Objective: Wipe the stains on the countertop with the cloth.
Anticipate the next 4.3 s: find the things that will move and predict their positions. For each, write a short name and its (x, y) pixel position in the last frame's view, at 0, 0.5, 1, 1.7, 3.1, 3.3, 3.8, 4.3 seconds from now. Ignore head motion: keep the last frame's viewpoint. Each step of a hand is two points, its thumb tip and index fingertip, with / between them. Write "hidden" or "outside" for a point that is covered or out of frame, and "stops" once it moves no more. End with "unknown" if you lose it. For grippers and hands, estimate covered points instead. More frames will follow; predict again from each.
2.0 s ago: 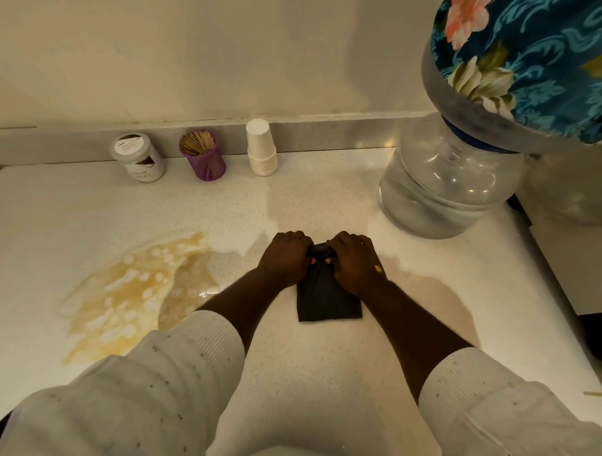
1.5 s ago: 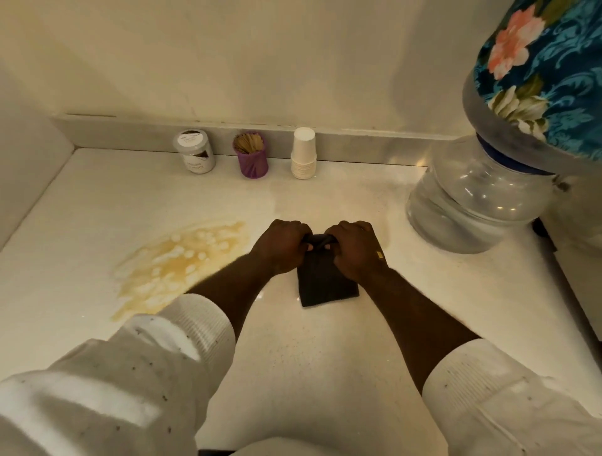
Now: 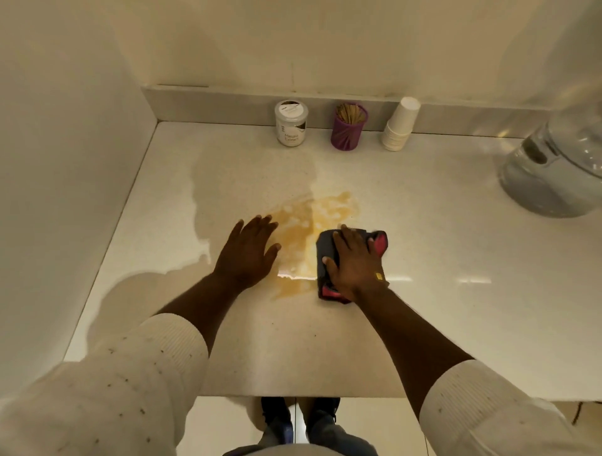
black cloth with red trim: (348, 264) (354, 245) (349, 201) (351, 252) (324, 200) (317, 209) (338, 264) (265, 298)
left hand: (274, 243)/(269, 221) (235, 218)/(225, 194) (236, 218)/(227, 193) (233, 220)/(223, 196) (225, 221)/(216, 198) (224, 222)/(217, 198) (224, 225)/(214, 201) (215, 234)/(204, 209)
right hand: (329, 257)/(339, 234) (334, 238)/(348, 214) (329, 195)/(340, 175) (334, 247)/(344, 221) (306, 199)/(311, 177) (300, 210)/(304, 186) (318, 266)/(324, 235) (245, 307)/(242, 272)

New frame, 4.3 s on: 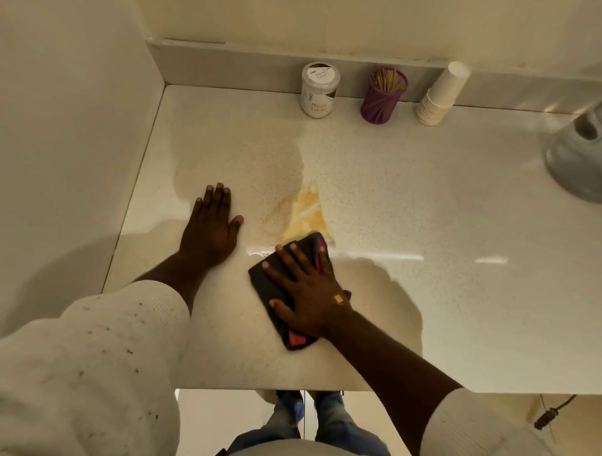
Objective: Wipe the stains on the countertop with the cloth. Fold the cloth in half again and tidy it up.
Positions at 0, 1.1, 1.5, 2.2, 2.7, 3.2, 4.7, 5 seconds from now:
black cloth with red trim: (295, 289) (307, 198) (285, 248) (364, 212) (315, 210) (337, 297) (426, 300) (426, 299)
left hand: (237, 217)/(224, 189) (236, 209)/(225, 182) (234, 206)/(226, 181) (234, 206)/(223, 181) (235, 207)/(226, 182) (252, 225)/(240, 199) (413, 291)/(402, 269) (408, 281)/(401, 272)
right hand: (274, 298)/(270, 260) (284, 201)/(285, 174) (265, 260)/(262, 225) (340, 210)/(349, 180) (286, 215)/(295, 185) (313, 303)/(319, 263) (437, 284)/(427, 260) (440, 284)/(433, 273)

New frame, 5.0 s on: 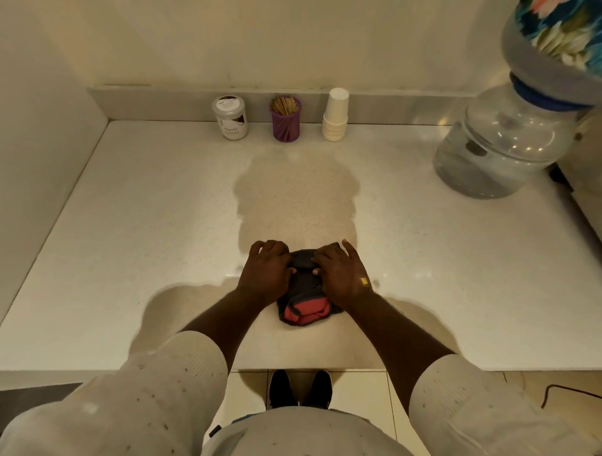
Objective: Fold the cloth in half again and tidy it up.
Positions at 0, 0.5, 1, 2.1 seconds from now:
black cloth with red trim: (309, 286) (328, 260) (401, 174) (406, 220)
left hand: (288, 269)/(287, 263) (316, 233)/(314, 231) (389, 150)/(388, 151) (398, 223)/(390, 200)
right hand: (320, 272)/(318, 263) (350, 242)/(345, 236) (422, 170)/(418, 151) (405, 227)/(409, 205)

